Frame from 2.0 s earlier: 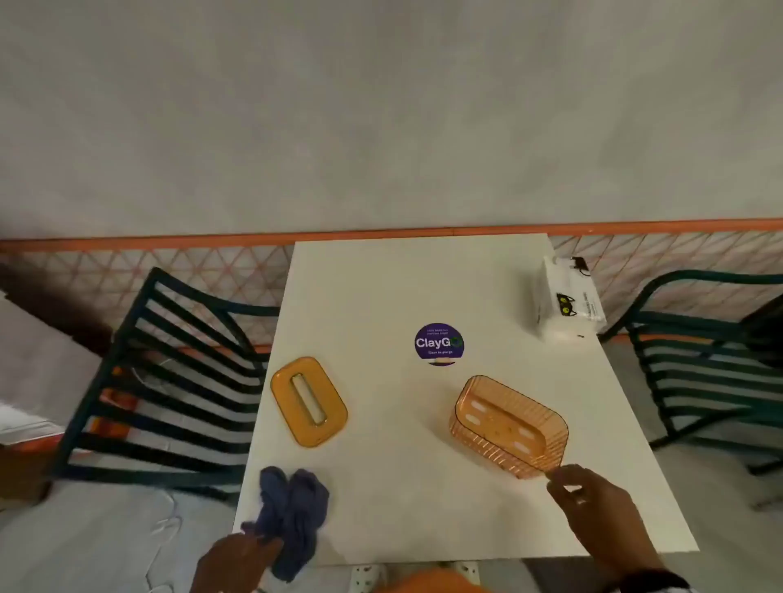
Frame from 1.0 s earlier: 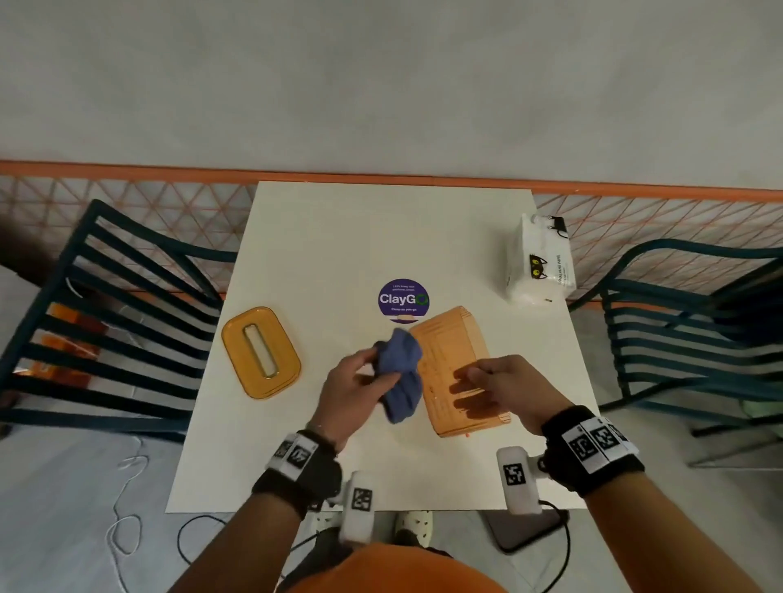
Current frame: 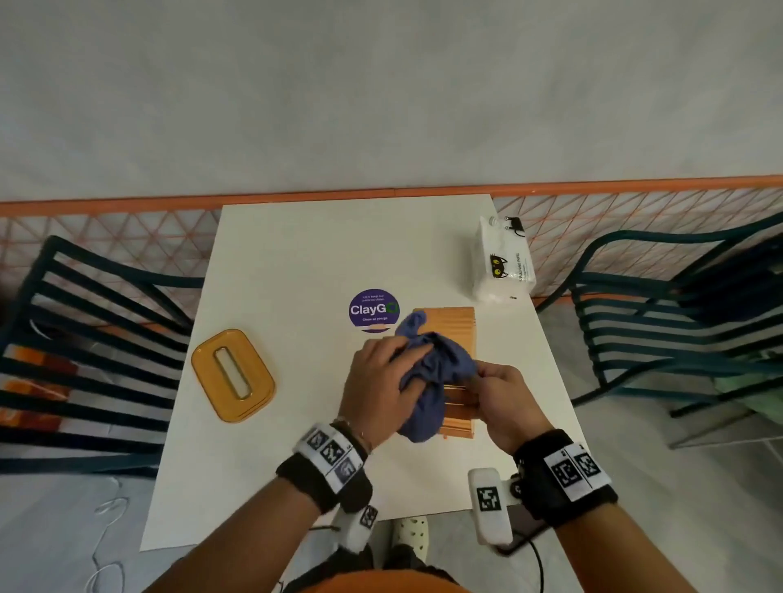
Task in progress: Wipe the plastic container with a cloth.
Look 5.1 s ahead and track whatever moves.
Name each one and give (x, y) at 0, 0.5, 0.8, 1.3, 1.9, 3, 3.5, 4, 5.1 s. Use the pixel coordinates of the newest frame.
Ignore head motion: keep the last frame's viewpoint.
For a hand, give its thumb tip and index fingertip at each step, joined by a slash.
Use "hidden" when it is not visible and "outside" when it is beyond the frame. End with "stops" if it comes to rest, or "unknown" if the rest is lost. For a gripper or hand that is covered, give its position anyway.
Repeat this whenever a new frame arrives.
blue cloth: (431, 373) (408, 358) (425, 342) (381, 337) (377, 291) (404, 317) (338, 358) (415, 351) (465, 384)
orange ribbed plastic container: (448, 367) (455, 357) (459, 344) (450, 338) (419, 358) (421, 411) (426, 385) (428, 388) (511, 308)
left hand: (420, 376)/(425, 344) (406, 377)/(398, 346) (418, 365)/(408, 337) (394, 337)/(393, 335) (381, 296)/(396, 303) (417, 342)/(409, 345) (362, 358)/(360, 356) (445, 392)/(457, 350) (464, 344)/(482, 356)
right hand: (461, 380)/(442, 376) (470, 367)/(451, 356) (463, 382)/(449, 367) (470, 370)/(451, 365) (460, 372)/(455, 392) (444, 381)/(423, 382) (453, 376)/(434, 372) (449, 375)/(429, 372) (507, 355)/(499, 338)

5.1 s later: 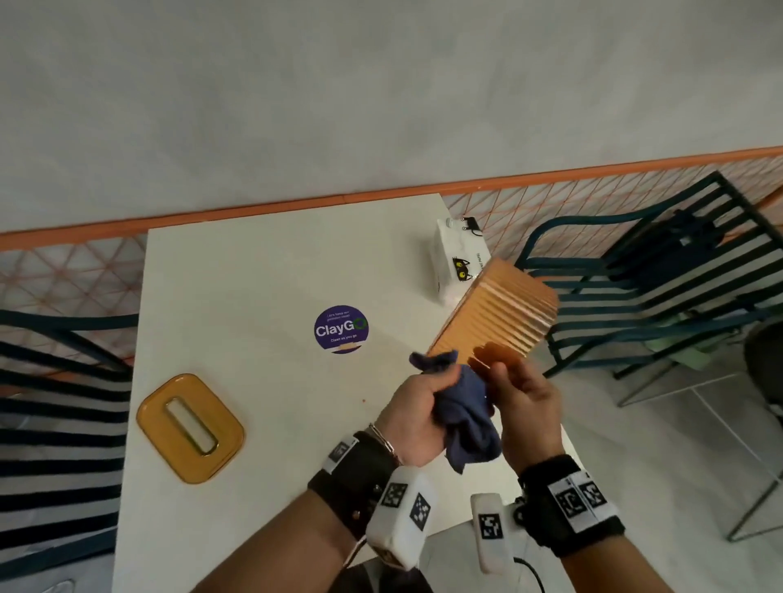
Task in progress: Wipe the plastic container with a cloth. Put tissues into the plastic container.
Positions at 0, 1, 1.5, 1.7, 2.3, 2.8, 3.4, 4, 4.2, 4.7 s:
blue cloth: (464, 411) (416, 405) (279, 456) (200, 529) (124, 578) stops
orange ribbed plastic container: (497, 323) (513, 387) (470, 374) (441, 382) (302, 447) (308, 431) (307, 422) stops
tissue pack with cat-print wrapper: (460, 258) (460, 258) (460, 258) (460, 258) (460, 258) (460, 258) (460, 258) (465, 255) (466, 250) (339, 286)
left hand: (454, 365)/(474, 375) (414, 445)/(422, 417) (305, 502)/(293, 476) (196, 550)/(193, 539) (205, 505)/(204, 491) (250, 461)/(253, 450) (307, 340)/(300, 333) (467, 244)/(433, 263) (475, 263)/(462, 265) (385, 299)/(379, 298)
right hand: (497, 369)/(488, 354) (534, 413)/(522, 399) (492, 397)/(478, 385) (460, 403)/(446, 395) (330, 508)/(297, 501) (321, 475)/(300, 468) (443, 328)/(436, 322) (480, 268)/(493, 280) (474, 268)/(479, 270) (372, 293)/(366, 276)

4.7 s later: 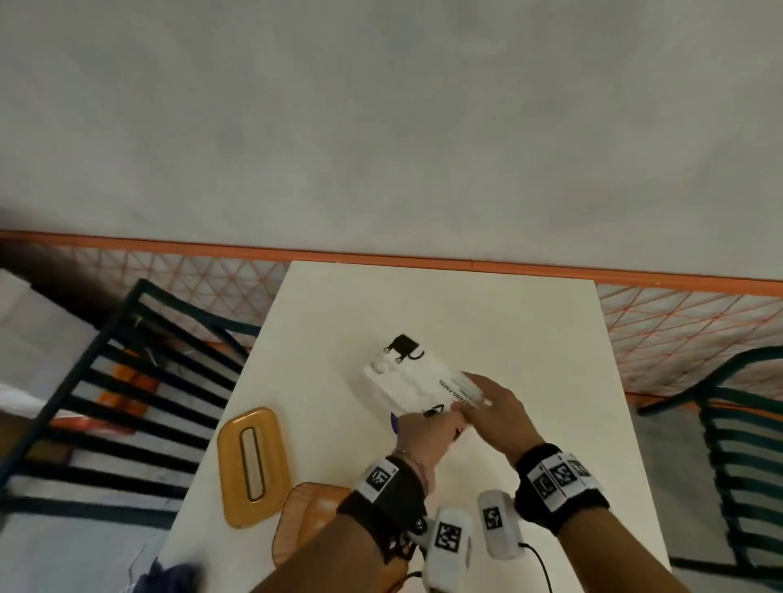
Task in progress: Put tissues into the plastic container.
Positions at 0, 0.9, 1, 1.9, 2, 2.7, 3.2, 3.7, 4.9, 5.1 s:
tissue pack with cat-print wrapper: (422, 380) (339, 429) (345, 430) (347, 427) (346, 428) (332, 422) (344, 422) (335, 437) stops
left hand: (466, 422)/(459, 418) (276, 458)/(304, 410) (284, 457)/(312, 415) (265, 486)/(302, 455) (273, 458)/(309, 438) (317, 374)/(321, 373) (317, 377)/(310, 375) (295, 380)/(295, 391) (310, 435)/(303, 416) (312, 434)/(301, 414)
right hand: (454, 406)/(457, 378) (383, 475)/(368, 426) (393, 481)/(373, 432) (412, 480)/(401, 462) (414, 475)/(403, 467) (380, 413)/(391, 381) (402, 388)/(403, 403) (425, 397)/(428, 401) (379, 443)/(396, 428) (380, 444)/(386, 432)

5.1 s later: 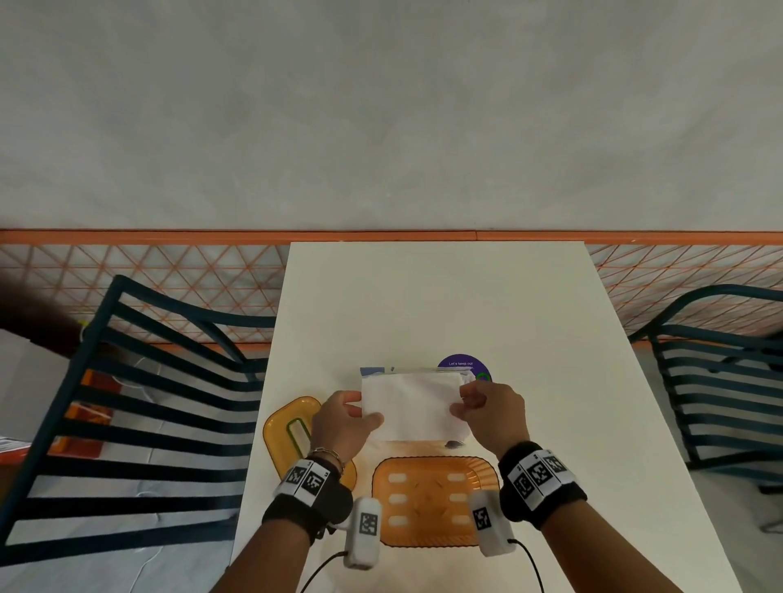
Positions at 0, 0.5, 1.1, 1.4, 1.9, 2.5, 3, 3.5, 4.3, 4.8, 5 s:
stack of white tissues: (415, 406) (419, 391) (425, 385) (425, 377) (435, 498) stops
stack of white tissues: hidden hidden hidden hidden (418, 406) (418, 406) (418, 406) (418, 402) (429, 407) (430, 387) (424, 391)
left hand: (383, 412)/(361, 395) (401, 413)/(397, 385) (393, 402)/(404, 380) (390, 400)/(399, 371) (400, 499)/(398, 482) (416, 495)/(394, 454) (454, 487)/(443, 473) (398, 401)/(365, 381) (406, 405)/(400, 391) (398, 401)/(394, 382) (402, 416)/(397, 380)
right hand: (454, 409)/(459, 398) (469, 401)/(469, 384) (443, 399)/(445, 381) (450, 394)/(452, 374) (466, 524)/(480, 515) (458, 502)/(470, 487) (500, 485)/(495, 482) (500, 485)/(500, 482) (480, 474)/(496, 443) (449, 406)/(446, 381) (446, 415)/(442, 382)

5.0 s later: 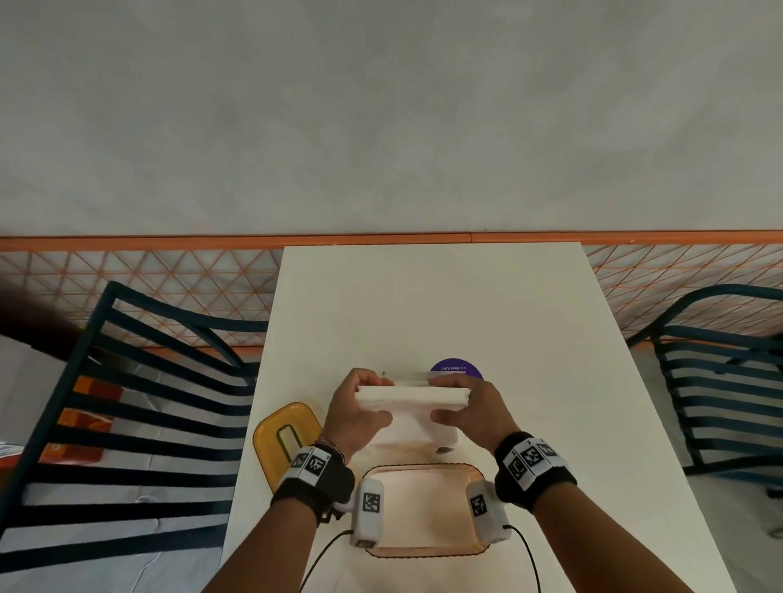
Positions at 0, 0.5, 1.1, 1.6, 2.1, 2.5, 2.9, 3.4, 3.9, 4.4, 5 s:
stack of white tissues: (412, 397) (419, 406) (425, 510) (428, 510) (426, 510) (423, 510) (423, 510) (423, 510) (423, 510) (423, 510) hidden
stack of white tissues: hidden hidden (408, 413) (408, 413) (408, 413) (408, 413) (410, 411) (415, 414) (412, 400) (411, 400) (424, 510)
left hand: (389, 424)/(384, 387) (391, 406)/(387, 379) (392, 504)/(375, 472) (406, 500)/(400, 471) (406, 507)/(416, 482) (380, 411)/(362, 392) (386, 406)/(359, 384) (385, 419)/(389, 401) (378, 421)/(383, 387) (382, 403)/(384, 380) (386, 505)/(380, 472)
right hand: (435, 421)/(431, 388) (446, 416)/(442, 395) (457, 505)/(470, 502) (457, 499)/(464, 475) (457, 511)/(442, 494) (489, 487)/(478, 475) (491, 489)/(477, 479) (456, 450)/(475, 402) (437, 418)/(430, 391) (443, 413)/(438, 401) (463, 500)/(474, 509)

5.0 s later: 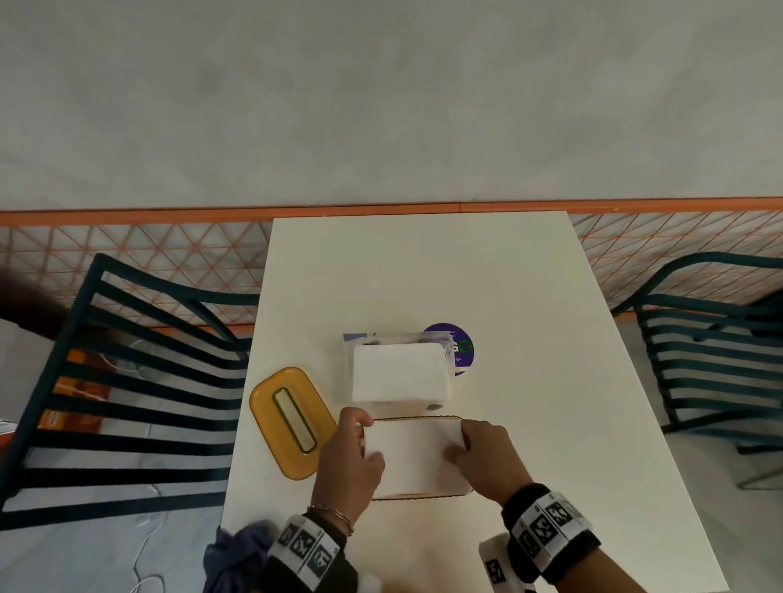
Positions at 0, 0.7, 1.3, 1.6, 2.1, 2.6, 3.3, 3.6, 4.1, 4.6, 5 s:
stack of white tissues: (399, 372) (399, 372) (399, 372) (401, 369) (409, 370) (407, 354) (398, 355) (405, 367) (403, 355) (403, 369) (415, 456)
left hand: (379, 453)/(373, 422) (384, 459)/(399, 431) (366, 373)/(356, 358) (373, 378)/(360, 372) (402, 370)/(390, 362) (383, 370)/(376, 354) (377, 372)/(372, 340) (385, 368)/(384, 348) (380, 368)/(376, 348) (376, 373)/(369, 344) (377, 450)/(363, 403)
right hand: (452, 447)/(462, 453) (441, 453)/(438, 428) (468, 429)/(465, 416) (475, 432)/(461, 426) (461, 421)/(463, 401) (429, 371)/(422, 349) (430, 379)/(421, 348) (434, 378)/(413, 361) (429, 367)/(423, 349) (443, 367)/(426, 352) (455, 447)/(450, 449)

